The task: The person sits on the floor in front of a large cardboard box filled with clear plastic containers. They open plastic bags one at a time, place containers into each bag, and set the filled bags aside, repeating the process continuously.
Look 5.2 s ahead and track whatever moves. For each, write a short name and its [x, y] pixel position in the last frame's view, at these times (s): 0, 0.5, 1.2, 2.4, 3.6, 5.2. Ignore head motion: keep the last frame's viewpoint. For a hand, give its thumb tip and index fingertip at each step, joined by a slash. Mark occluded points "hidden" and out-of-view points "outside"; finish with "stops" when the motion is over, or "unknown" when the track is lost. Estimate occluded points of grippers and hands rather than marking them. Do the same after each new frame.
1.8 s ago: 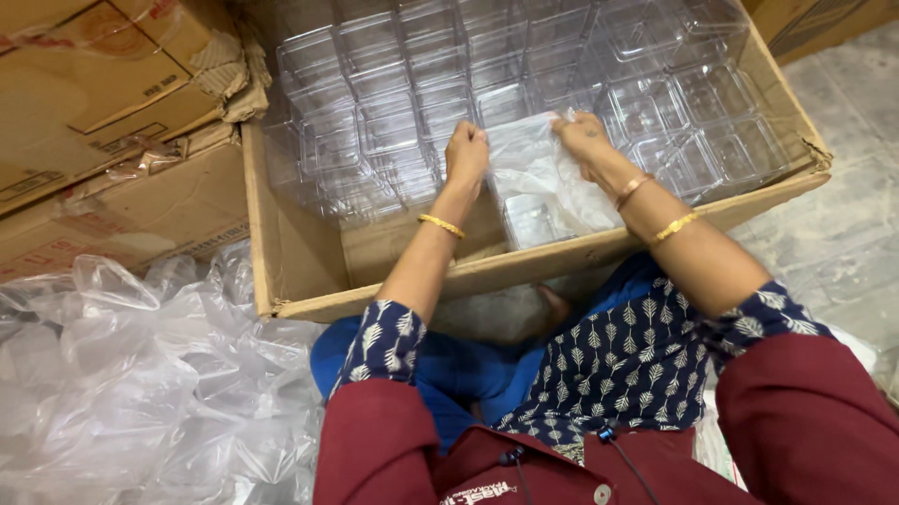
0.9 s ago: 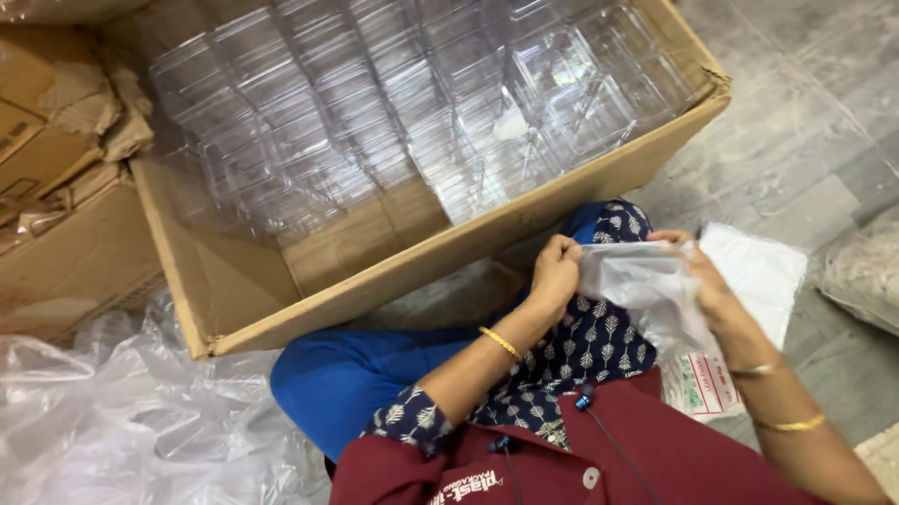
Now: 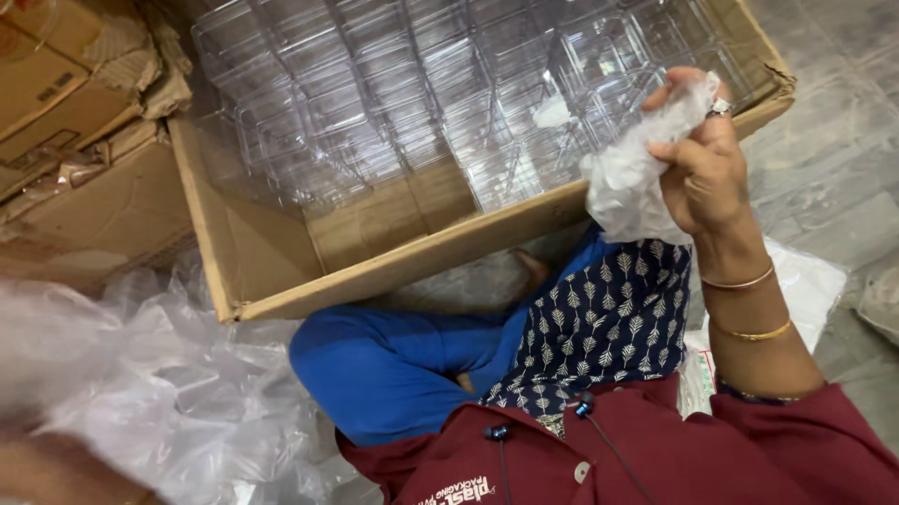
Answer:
clear plastic bag: hidden hidden [511, 227] [448, 119] [609, 253] hidden
bunch of clear plastic bags: [639, 175] [588, 216] [563, 188] [513, 168] [674, 288] [517, 246]
left hand: outside [45, 339]/[60, 312] [446, 183]/[436, 176] [407, 104]/[386, 89] [545, 213]/[551, 222] outside
right hand: [655, 146]/[673, 87] [595, 160]/[612, 142] [556, 132]/[556, 145] [445, 64]/[441, 71] [677, 192]/[670, 207] [511, 190]/[509, 177]

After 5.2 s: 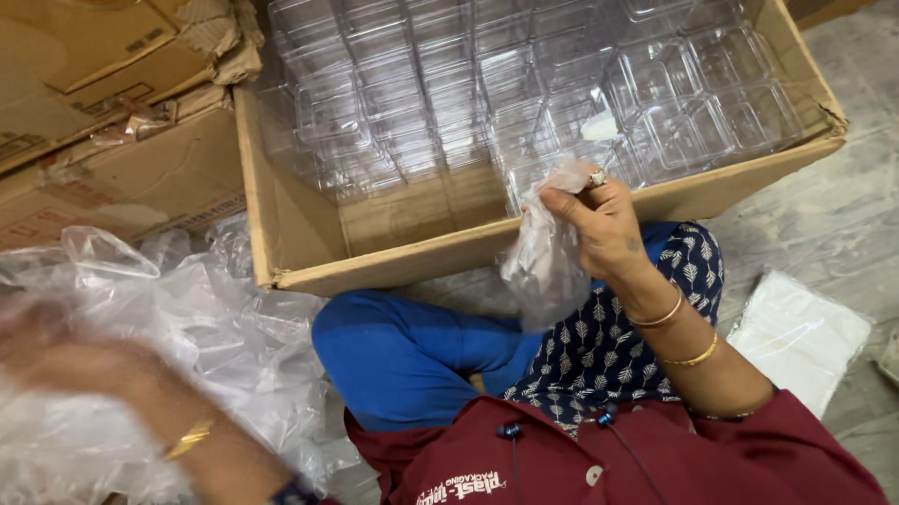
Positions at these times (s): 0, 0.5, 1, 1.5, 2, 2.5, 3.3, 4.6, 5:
clear plastic bag: hidden hidden hidden [547, 253] [537, 258] [516, 272] [508, 271] [430, 126] [437, 112]
bunch of clear plastic bags: [548, 252] [554, 244] [546, 249] [562, 281] [557, 293] [536, 293] [534, 251] [496, 168] [502, 169]
left hand: outside [476, 187]/[470, 176] [505, 219]/[479, 190] [529, 219]/[517, 212] [543, 220]/[525, 206] [480, 213]/[492, 221] [466, 216]/[466, 227] [380, 114]/[375, 98] [380, 92]/[385, 99]
right hand: [549, 197]/[549, 184] [555, 184]/[564, 175] [554, 190]/[573, 181] [550, 191]/[581, 179] [554, 186]/[553, 196] [537, 194]/[524, 213] [535, 179]/[518, 200] [444, 101]/[441, 84] [466, 103]/[454, 73]

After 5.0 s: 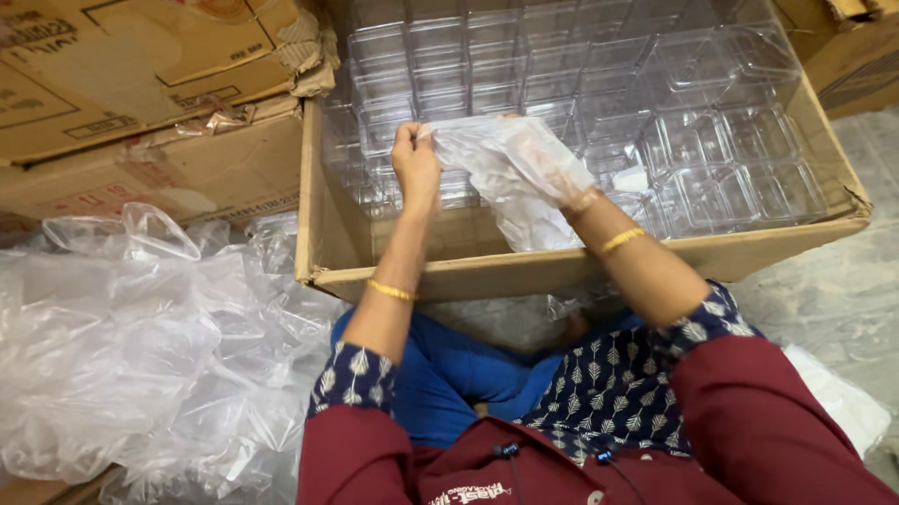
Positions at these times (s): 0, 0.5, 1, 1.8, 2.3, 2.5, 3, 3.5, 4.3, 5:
clear plastic bag: [478, 147] [470, 344] [493, 399] hidden hidden hidden hidden hidden hidden hidden
bunch of clear plastic bags: [531, 208] [540, 330] [523, 324] [485, 310] [500, 295] [515, 296] [518, 302] [511, 302] [420, 150] [479, 385]
clear plastic container: hidden [468, 351] [506, 412] hidden hidden hidden hidden hidden hidden hidden
clear plastic container: hidden hidden hidden hidden hidden hidden hidden hidden [387, 90] [487, 405]
left hand: [428, 122]/[431, 129] [396, 353]/[400, 355] [449, 366]/[469, 371] [326, 314]/[338, 284] [498, 270]/[486, 271] [508, 270]/[497, 264] [519, 279]/[503, 256] [454, 288]/[454, 280] [372, 135]/[368, 126] [452, 399]/[461, 383]
right hand: [506, 143]/[499, 115] [479, 318]/[475, 325] [432, 315]/[440, 323] [503, 255]/[525, 256] [520, 266]/[522, 259] [523, 279]/[529, 231] [537, 268]/[541, 260] [572, 221]/[579, 237] [449, 97]/[447, 104] [448, 309]/[456, 333]

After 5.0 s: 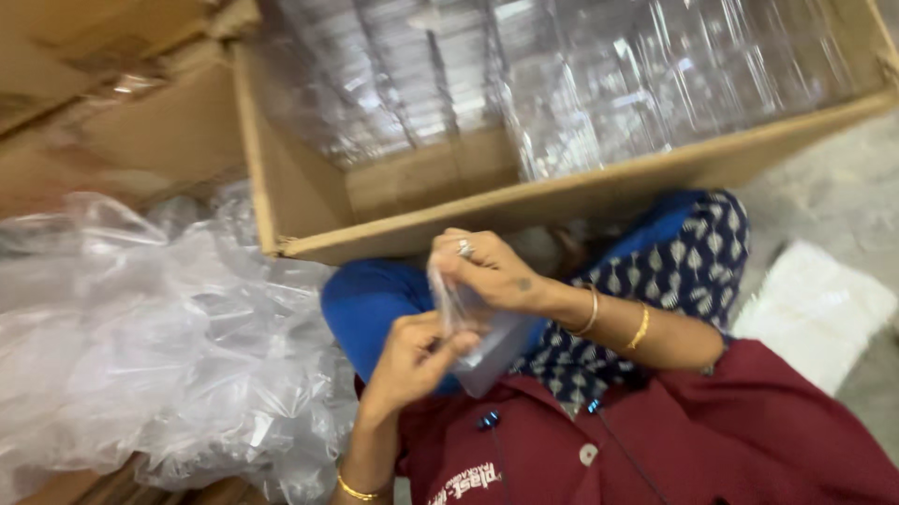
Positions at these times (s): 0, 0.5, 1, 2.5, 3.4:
clear plastic bag: hidden hidden hidden [524, 258] [479, 228]
right hand: [436, 260]/[450, 282] [562, 241]/[562, 221] [548, 231]/[557, 225] [541, 206]/[532, 195] [572, 196]/[565, 181]

